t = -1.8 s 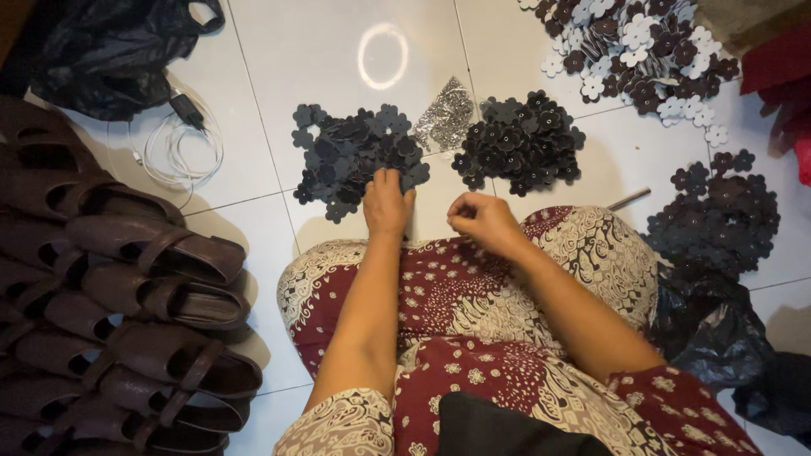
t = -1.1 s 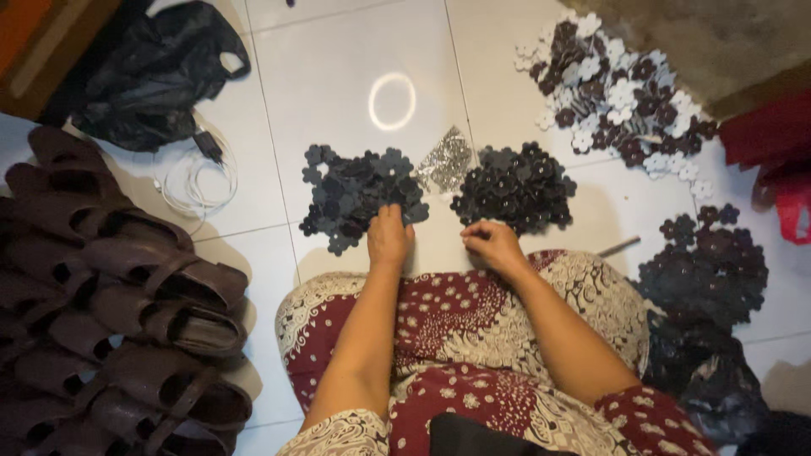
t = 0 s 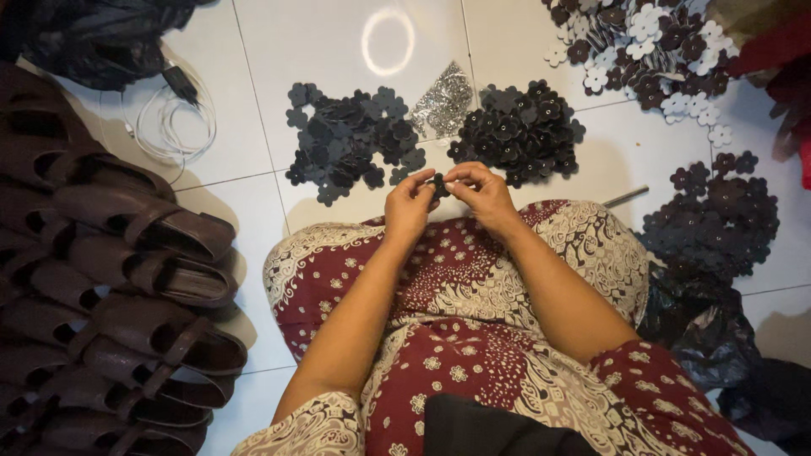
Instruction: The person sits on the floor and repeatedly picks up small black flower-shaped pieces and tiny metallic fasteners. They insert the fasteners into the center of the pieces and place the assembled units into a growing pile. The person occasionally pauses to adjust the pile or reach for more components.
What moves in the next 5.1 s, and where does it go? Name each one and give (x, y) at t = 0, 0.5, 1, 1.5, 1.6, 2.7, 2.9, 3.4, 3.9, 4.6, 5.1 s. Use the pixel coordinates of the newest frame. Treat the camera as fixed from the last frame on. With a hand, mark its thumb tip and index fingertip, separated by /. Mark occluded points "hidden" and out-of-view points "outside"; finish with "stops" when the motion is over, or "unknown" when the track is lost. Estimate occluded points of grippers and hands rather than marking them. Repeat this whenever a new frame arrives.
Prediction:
black flower-shaped piece: (438, 186) (439, 184) (444, 184) (440, 193) (440, 198) (406, 193) (403, 191) (407, 184) (431, 181) (431, 180) (436, 185)
left hand: (432, 185)/(433, 172) (435, 184)/(435, 170) (440, 192)/(443, 174) (439, 199)/(438, 170) (440, 204)/(440, 174) (405, 200)/(404, 184) (404, 204)/(397, 184) (414, 188)/(408, 180) (428, 187)/(434, 181) (425, 184)/(432, 185) (430, 191)/(431, 190)
right hand: (450, 188)/(447, 183) (449, 189)/(446, 184) (447, 187)/(455, 174) (444, 198)/(445, 182) (446, 203)/(447, 185) (432, 142)/(429, 133) (433, 140)/(433, 136) (436, 169)/(438, 164) (436, 190)/(438, 183) (439, 187)/(439, 182) (440, 193)/(444, 187)

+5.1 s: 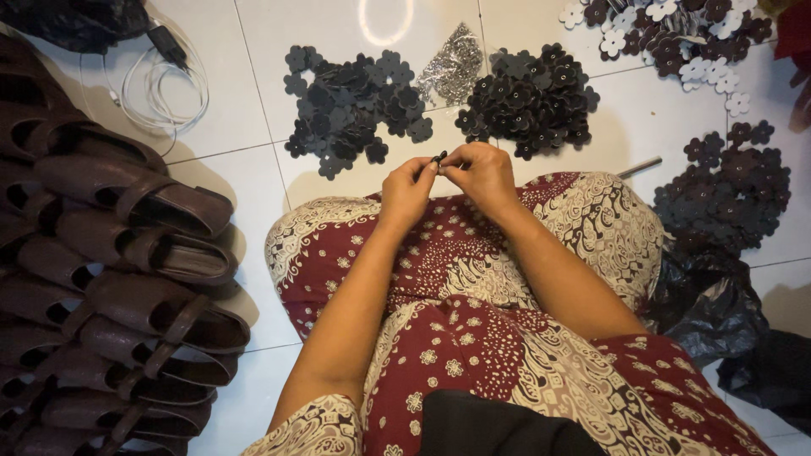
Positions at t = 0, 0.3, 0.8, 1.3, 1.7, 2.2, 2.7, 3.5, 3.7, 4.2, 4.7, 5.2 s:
black flower-shaped piece: (440, 160) (445, 158) (435, 170) (436, 172) (443, 169) (459, 153) (466, 125) hidden hidden hidden hidden hidden
black flower-shaped piece: hidden hidden hidden hidden hidden hidden hidden (381, 158) (374, 155) (413, 161) (427, 169) (429, 157)
left hand: (434, 166)/(435, 165) (437, 163)/(435, 155) (434, 173)/(431, 166) (432, 172)/(423, 185) (429, 161)/(424, 154) (401, 151)/(391, 131) (390, 160)/(391, 146) (378, 162)/(377, 150) (369, 156)/(370, 145) (401, 158)/(407, 144) (424, 164)/(422, 136) (420, 159)/(419, 148)
right hand: (444, 167)/(448, 161) (441, 166)/(448, 157) (439, 175)/(443, 168) (439, 173)/(439, 165) (449, 167)/(447, 162) (465, 154)/(466, 147) (473, 126)/(474, 119) (437, 115)/(441, 112) (437, 140)/(439, 133) (431, 166)/(427, 159) (437, 169)/(433, 161) (449, 163)/(447, 154)

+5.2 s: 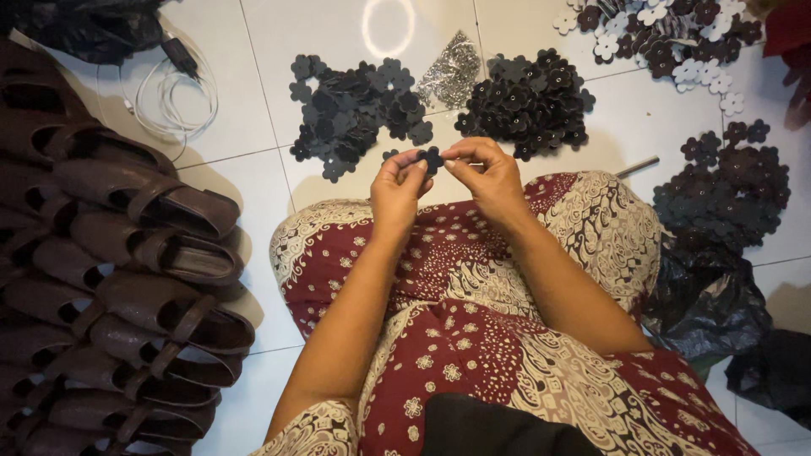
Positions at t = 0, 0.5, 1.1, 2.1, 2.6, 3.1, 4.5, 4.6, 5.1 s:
black flower-shaped piece: (430, 161) (440, 159) (440, 160) (441, 173) (440, 174) (443, 177) hidden hidden hidden
left hand: (422, 163)/(420, 154) (434, 165)/(433, 151) (435, 166)/(435, 153) (439, 180)/(434, 151) (434, 176)/(427, 144) (439, 183)/(434, 147) (323, 199)/(305, 169) (330, 206)/(307, 170) (314, 256)/(304, 230)
right hand: (449, 166)/(447, 158) (450, 168)/(446, 159) (449, 169)/(446, 163) (443, 179)/(444, 154) (448, 175)/(452, 148) (449, 180)/(452, 146) (449, 178)/(449, 165) (437, 190)/(442, 170) (426, 233)/(403, 215)

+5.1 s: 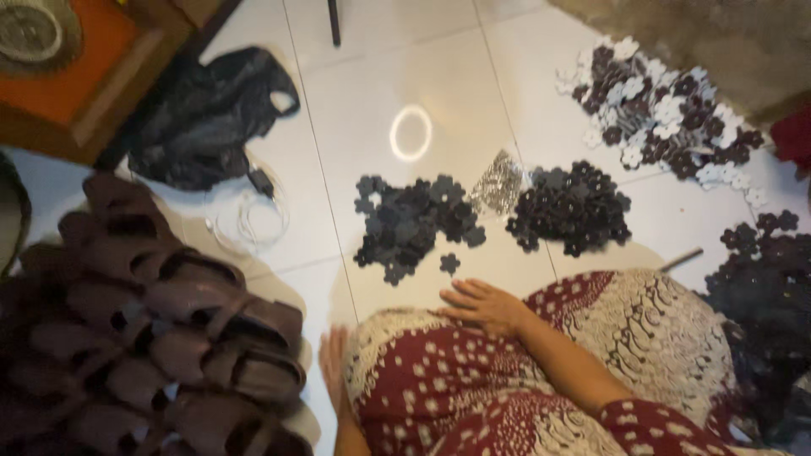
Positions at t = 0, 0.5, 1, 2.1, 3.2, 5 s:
left hand: (352, 353)/(343, 326) (340, 363)/(357, 335) (390, 373)/(365, 342) (386, 375)/(362, 345) (412, 358)/(399, 330) (428, 318)/(422, 297)
right hand: (465, 323)/(441, 305) (467, 342)/(447, 309) (489, 342)/(459, 317) (479, 350)/(457, 318) (429, 300)/(434, 266) (435, 332)/(432, 305)

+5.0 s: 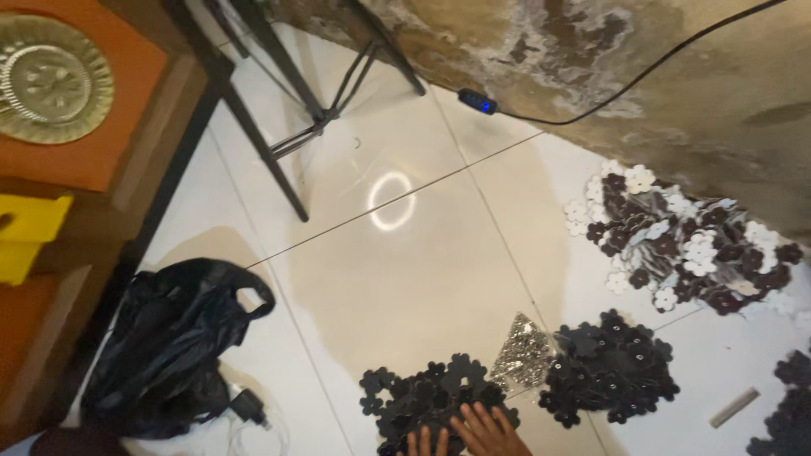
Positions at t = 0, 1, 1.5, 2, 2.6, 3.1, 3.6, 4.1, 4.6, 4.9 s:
clear bag of metal fasteners: (522, 355) (522, 355) (522, 355) (522, 355) (522, 355) (508, 330) (513, 350) (510, 353) (511, 349) (511, 339)
pile of black flowers with metal centers: (608, 369) (608, 369) (608, 369) (608, 369) (617, 354) (627, 362) stops
left hand: (453, 441)/(442, 421) (456, 403)/(421, 380) (512, 418)/(492, 413) (549, 429)/(529, 423) (484, 406)/(484, 377) (490, 386)/(477, 344) (502, 382)/(492, 341) (485, 387)/(472, 362) (489, 388)/(481, 363) (486, 388)/(481, 362)
right hand: (461, 445)/(453, 416) (468, 371)/(462, 339) (476, 363)/(466, 329) (517, 362)/(506, 336) (527, 322)/(538, 296) (498, 291)/(500, 267) (510, 315)/(523, 284) (506, 315)/(514, 309) (511, 315)/(521, 315) (515, 309)/(527, 310)

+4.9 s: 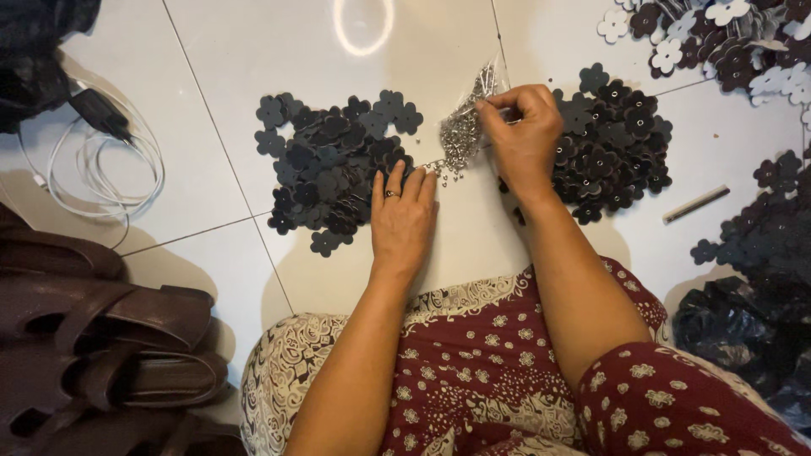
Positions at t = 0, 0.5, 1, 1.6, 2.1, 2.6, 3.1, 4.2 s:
black flower-shaped piece: hidden (424, 191) (429, 188) (433, 171) (436, 173) (432, 160) (439, 162) (438, 164)
clear bag of metal fasteners: (468, 122) (487, 99) stops
left hand: (432, 203)/(431, 172) (428, 205)/(415, 184) (422, 199)/(418, 178) (425, 183)/(422, 173) (428, 166)/(429, 163) (426, 165)/(423, 148) (432, 166)/(431, 147) (438, 173)/(429, 143)
right hand: (481, 104)/(495, 107) (471, 140)/(473, 130) (460, 167)/(463, 163) (457, 158)/(452, 153) (452, 167)/(446, 159) (444, 173)/(445, 162) (446, 177)/(448, 167) (452, 172)/(452, 155)

